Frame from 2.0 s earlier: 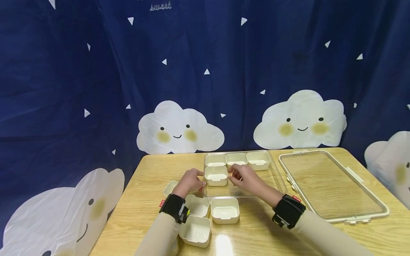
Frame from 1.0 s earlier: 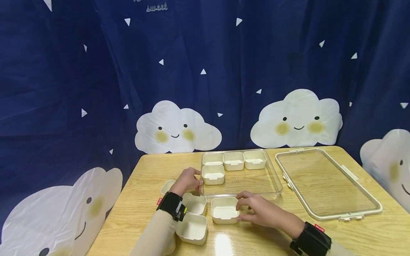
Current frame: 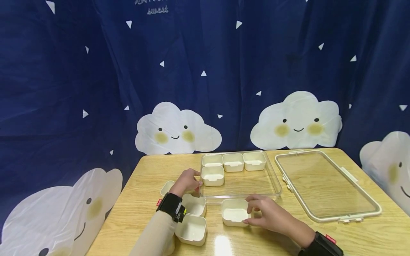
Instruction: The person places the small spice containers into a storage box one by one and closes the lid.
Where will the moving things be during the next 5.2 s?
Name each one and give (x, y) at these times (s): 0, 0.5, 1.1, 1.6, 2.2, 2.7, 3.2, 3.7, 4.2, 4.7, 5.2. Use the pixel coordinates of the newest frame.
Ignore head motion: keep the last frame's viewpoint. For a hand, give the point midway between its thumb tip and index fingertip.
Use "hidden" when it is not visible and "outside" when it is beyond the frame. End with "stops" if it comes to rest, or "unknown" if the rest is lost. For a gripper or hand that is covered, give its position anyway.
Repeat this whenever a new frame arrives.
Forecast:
small cream plastic container: (236, 213) (236, 211) (237, 197) (241, 184) (239, 178) (238, 180) (236, 177) stops
right hand: (248, 218) (248, 217) (251, 202) (254, 189) (250, 183) (248, 183) (246, 180) stops

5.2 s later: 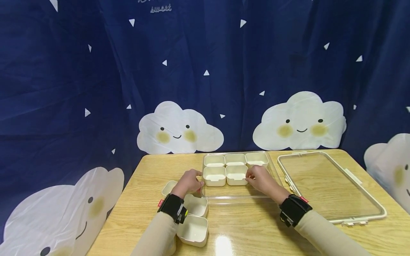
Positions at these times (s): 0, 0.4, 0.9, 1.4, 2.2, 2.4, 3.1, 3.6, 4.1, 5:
small cream plastic container: (197, 206) (197, 206) (197, 206) (197, 206) (209, 212) (220, 217) (240, 221) (235, 218) (241, 217) (247, 213)
right hand: (248, 179) (248, 179) (239, 181) (209, 208) (223, 221) (236, 225) (249, 233) (251, 215) (256, 222) (262, 219)

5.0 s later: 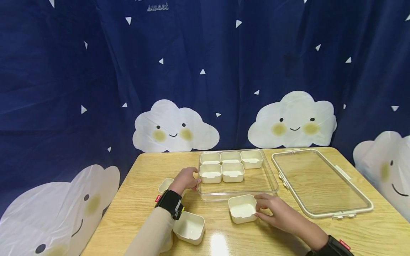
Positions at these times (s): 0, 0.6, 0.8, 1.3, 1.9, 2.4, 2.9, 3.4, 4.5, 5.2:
small cream plastic container: (243, 208) (243, 201) (247, 190) (257, 177) (258, 179) (257, 176) (256, 172) (255, 171) (254, 172) (253, 174)
right hand: (257, 214) (259, 207) (262, 197) (270, 184) (270, 183) (268, 180) (266, 177) (267, 176) (265, 176) (262, 175)

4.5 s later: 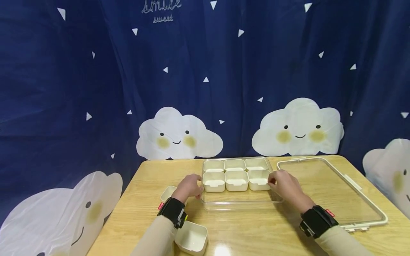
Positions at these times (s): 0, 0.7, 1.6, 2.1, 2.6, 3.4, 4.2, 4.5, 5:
small cream plastic container: (259, 180) (257, 184) (262, 190) stops
small cream plastic container: (192, 238) (192, 238) (192, 238) (205, 238) (214, 223) (213, 226) (223, 191) (222, 195) (223, 200)
right hand: (270, 184) (267, 183) (205, 247) (219, 243) (227, 230) (228, 232) (237, 200) (235, 201) (232, 201)

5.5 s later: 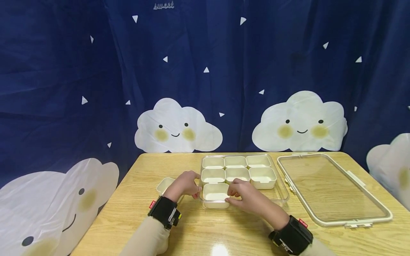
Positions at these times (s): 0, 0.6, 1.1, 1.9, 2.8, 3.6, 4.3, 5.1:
small cream plastic container: (165, 186) (165, 186) (165, 186) (165, 186) (165, 186) (171, 190) (174, 190) (174, 187)
left hand: (203, 183) (203, 183) (202, 183) (202, 179) (203, 180) (171, 177) (164, 192) (169, 194)
right hand: (230, 198) (228, 197) (227, 198) (227, 192) (233, 193) (258, 172) (279, 175) (277, 178)

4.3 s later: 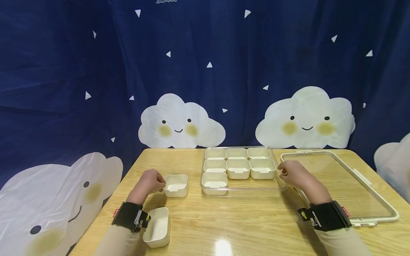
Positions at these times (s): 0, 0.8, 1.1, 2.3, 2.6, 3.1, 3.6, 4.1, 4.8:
small cream plastic container: (176, 186) (176, 182) (177, 182) (176, 179) (181, 170) (202, 165) (223, 169) (235, 174) (237, 183)
left hand: (166, 187) (171, 190) (171, 189) (169, 186) (175, 178) (195, 174) (216, 176) (228, 181) (231, 189)

